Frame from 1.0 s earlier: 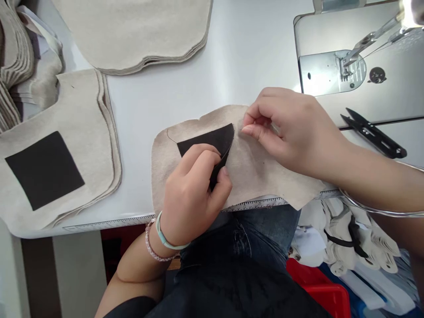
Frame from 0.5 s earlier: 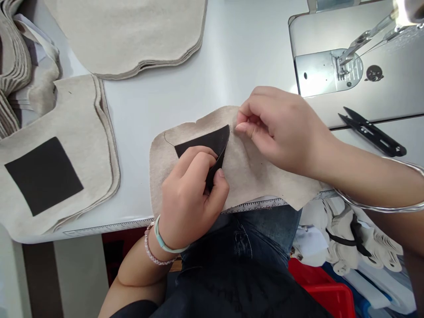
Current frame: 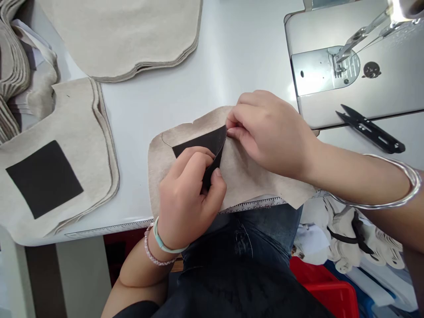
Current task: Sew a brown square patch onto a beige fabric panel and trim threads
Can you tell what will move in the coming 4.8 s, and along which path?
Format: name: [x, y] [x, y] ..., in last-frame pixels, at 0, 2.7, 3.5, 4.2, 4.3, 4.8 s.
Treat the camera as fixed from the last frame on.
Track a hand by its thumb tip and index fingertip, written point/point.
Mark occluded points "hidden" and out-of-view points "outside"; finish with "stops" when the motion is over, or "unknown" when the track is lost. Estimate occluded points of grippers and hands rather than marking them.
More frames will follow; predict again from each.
beige fabric panel: [237, 168] [244, 167] [243, 143] [243, 180] [244, 182] [248, 179]
dark brown square patch: [208, 143] [216, 152] [208, 158] stops
left hand: [213, 171]/[216, 171] [217, 167]/[216, 165] [225, 188]/[231, 182] [223, 187]/[225, 190] stops

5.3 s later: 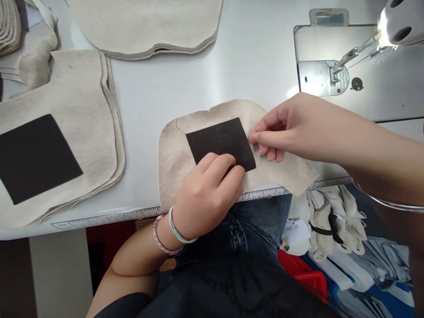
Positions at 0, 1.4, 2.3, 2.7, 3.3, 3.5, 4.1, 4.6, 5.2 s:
beige fabric panel: [260, 168] [249, 137] [259, 150] [256, 144] [251, 140] [253, 140] [252, 141] [258, 158] [254, 151]
left hand: [238, 174]/[238, 178] [236, 175]/[235, 184] [237, 177]/[242, 175] [236, 177]/[238, 177] [237, 177]/[235, 184] [236, 176]/[234, 184] [236, 177]/[234, 185] [237, 174]/[241, 162] [239, 173]/[242, 161]
right hand: [256, 140]/[256, 151] [254, 170]/[266, 179] [244, 200]/[236, 203] [261, 164]/[263, 176] [261, 160]/[254, 164] [259, 166]/[255, 170] [254, 168]/[261, 180] [254, 133]/[254, 140] [250, 125]/[250, 132]

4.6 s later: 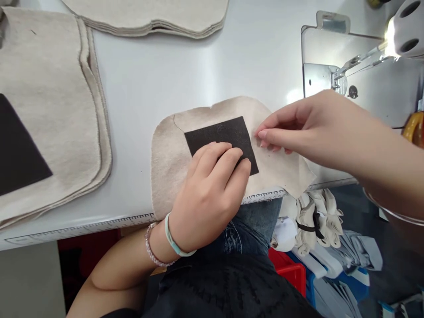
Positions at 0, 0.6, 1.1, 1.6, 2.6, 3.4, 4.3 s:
beige fabric panel: [264, 161] [259, 153] [257, 154] [258, 155] [260, 154] [258, 153] [257, 155]
right hand: [260, 135]/[259, 142] [255, 125]/[254, 133] [254, 124]/[254, 131] [255, 125]/[251, 136] [248, 121]/[251, 128] [254, 122]/[252, 134] [250, 123]/[245, 131]

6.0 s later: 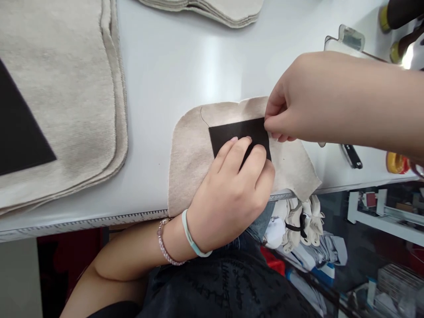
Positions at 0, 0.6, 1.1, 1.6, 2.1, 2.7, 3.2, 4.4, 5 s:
beige fabric panel: [278, 157] [277, 156] [279, 155] [280, 153] [281, 154] [287, 171] [272, 162] [276, 164] [273, 166]
dark brown square patch: [239, 132] [239, 132] [239, 132] [240, 132] [245, 134] [256, 152] [236, 156] stops
black thread snips: [352, 155] [352, 155] [352, 155] [352, 155] [352, 155] [352, 155] [352, 155] [292, 124] [286, 125]
left hand: [263, 178]/[264, 162] [263, 177]/[264, 162] [261, 178]/[264, 161] [261, 178]/[264, 162] [264, 179]/[264, 165] [264, 177]/[271, 165] [278, 126]/[272, 125] [274, 103]/[260, 110] [271, 103]/[258, 110]

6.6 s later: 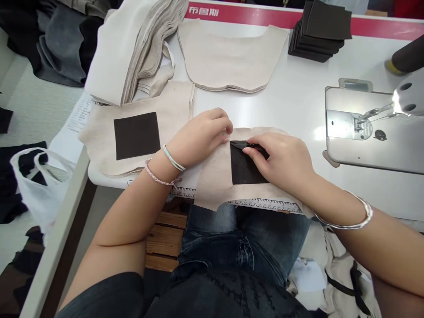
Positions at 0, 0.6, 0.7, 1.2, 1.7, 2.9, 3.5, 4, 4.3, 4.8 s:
beige fabric panel: [224, 172] [224, 172] [224, 173] [222, 172] [283, 172] [285, 160] [288, 173] [286, 164] [287, 162] [292, 164]
dark brown square patch: [244, 166] [243, 167] [243, 167] [242, 166] [253, 162] [254, 161] [255, 162] [258, 161] [263, 154] [265, 154]
black thread snips: [253, 148] [251, 147] [251, 147] [251, 147] [393, 166] [421, 175] stops
left hand: [226, 136]/[228, 137] [225, 134]/[224, 139] [225, 134]/[224, 139] [223, 133]/[223, 136] [267, 225]/[268, 225] [233, 186]/[244, 171] [234, 185]/[244, 171] [244, 183]/[254, 170] [263, 184]/[269, 175] [261, 185]/[271, 180]
right hand: [247, 147]/[247, 146] [244, 146]/[245, 147] [244, 146]/[245, 147] [245, 146]/[245, 146] [381, 164]/[380, 157] [280, 184]/[274, 187] [301, 244]/[297, 252] [292, 192]/[283, 181] [289, 197]/[283, 182] [291, 199]/[286, 186]

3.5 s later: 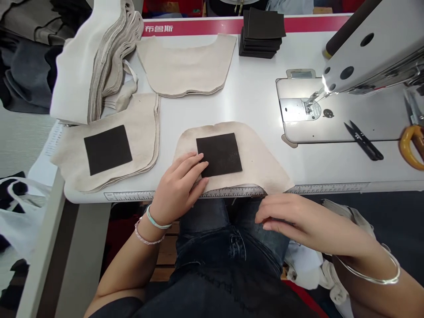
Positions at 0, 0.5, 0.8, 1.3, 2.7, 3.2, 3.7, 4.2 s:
beige fabric panel: [246, 159] [245, 152] [247, 149] [252, 151] [265, 170] [303, 162] [322, 152] [328, 152]
dark brown square patch: [219, 155] [223, 153] [226, 146] [228, 146] [263, 146] [298, 138] [294, 141] [295, 142]
black thread snips: [364, 141] [364, 141] [364, 141] [364, 141] [364, 141] [364, 141] [364, 141] [369, 130]
left hand: [205, 179]/[211, 165] [213, 176]/[221, 162] [229, 173]/[234, 164] [229, 174]/[237, 168] [253, 165]/[256, 139] [289, 154]/[297, 134] [277, 179]/[280, 142] [265, 186]/[270, 138]
right hand: [265, 220]/[262, 227] [255, 176]/[246, 167] [256, 181]/[248, 168] [258, 182]/[252, 172] [280, 165]/[275, 151] [319, 155]/[314, 141] [330, 170]/[334, 142] [350, 143]/[351, 136]

